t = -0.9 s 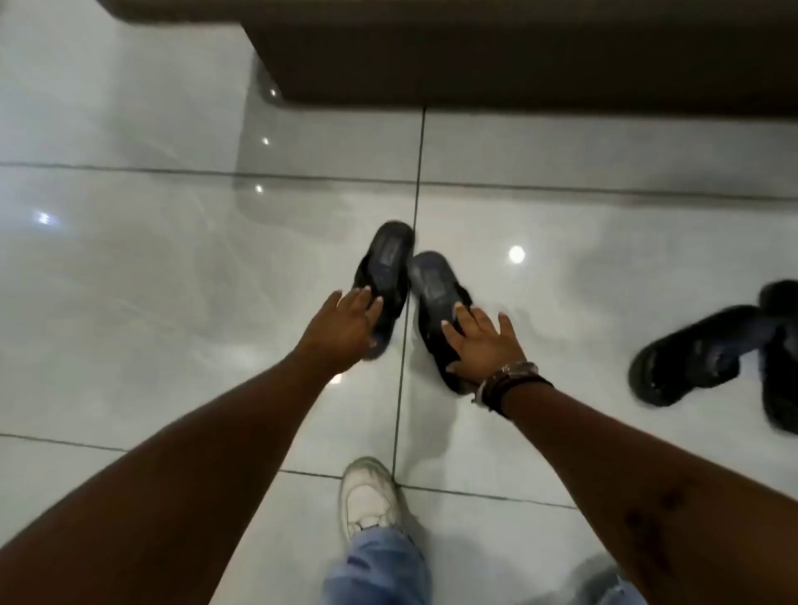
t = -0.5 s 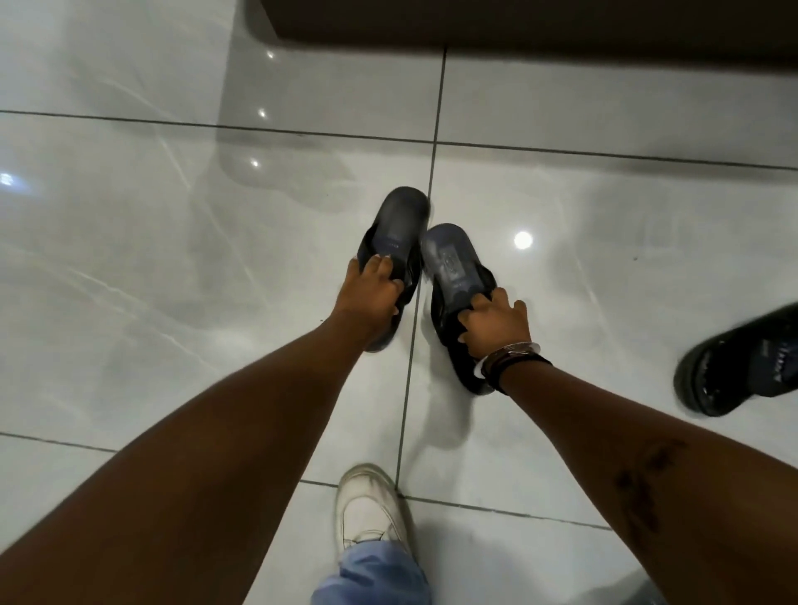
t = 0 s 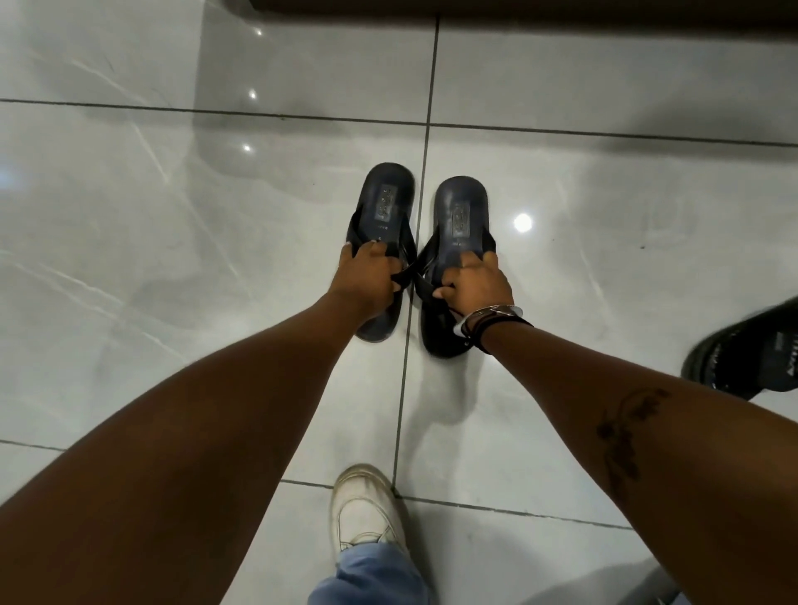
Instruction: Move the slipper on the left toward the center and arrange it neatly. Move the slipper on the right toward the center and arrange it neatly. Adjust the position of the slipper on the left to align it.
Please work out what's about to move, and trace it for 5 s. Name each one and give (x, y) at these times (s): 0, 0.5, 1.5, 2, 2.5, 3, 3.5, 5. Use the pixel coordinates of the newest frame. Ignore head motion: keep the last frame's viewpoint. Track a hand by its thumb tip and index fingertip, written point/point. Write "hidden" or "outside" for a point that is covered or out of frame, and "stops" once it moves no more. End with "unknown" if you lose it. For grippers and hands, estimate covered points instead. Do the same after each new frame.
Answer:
black flip-flop with gray label: (380, 250) (380, 249) (393, 272) (393, 272) (393, 272) (393, 272) (393, 272) (386, 201)
black flip-flop with silver stud: (455, 264) (459, 253) (470, 258) (470, 258) (470, 258) (470, 258) (464, 249) (454, 217)
black flip-flop with wavy pattern: (751, 352) (751, 352) (786, 352) (778, 341) outside outside stops
left hand: (394, 286)/(398, 265) (400, 280)/(402, 264) outside outside outside outside (521, 253)/(494, 255) (437, 211)/(418, 212)
right hand: (443, 282)/(448, 285) (442, 273)/(451, 270) outside outside outside outside (579, 319)/(591, 268) (506, 335)/(521, 275)

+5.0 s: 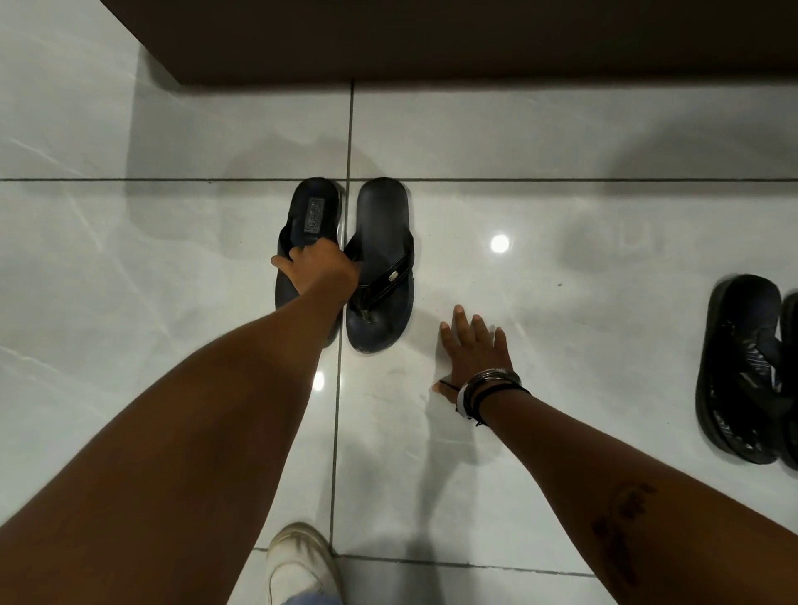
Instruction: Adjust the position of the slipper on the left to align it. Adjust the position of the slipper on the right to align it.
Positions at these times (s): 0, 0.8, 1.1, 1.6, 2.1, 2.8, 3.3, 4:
black flip-flop with gray label: (309, 256) (309, 258) (315, 273) stops
black flip-flop with wavy pattern: (741, 368) (741, 368) (741, 368) (741, 368) (737, 365) (748, 288) (744, 261) (755, 264)
black flip-flop with wavy pattern: (790, 380) (790, 380) (790, 380) (790, 380) outside outside outside outside
left hand: (353, 264)/(336, 266) (354, 267)/(336, 267) (406, 264)/(376, 258) (688, 348)/(643, 296) (666, 386)/(632, 325) (665, 384)/(632, 319) (665, 383)/(631, 318) (673, 389)/(637, 321)
right hand: (433, 381)/(445, 319) (435, 382)/(447, 319) (459, 378)/(477, 317) (758, 370)/(794, 342) (783, 381)/(792, 384) outside (795, 241)/outside outside

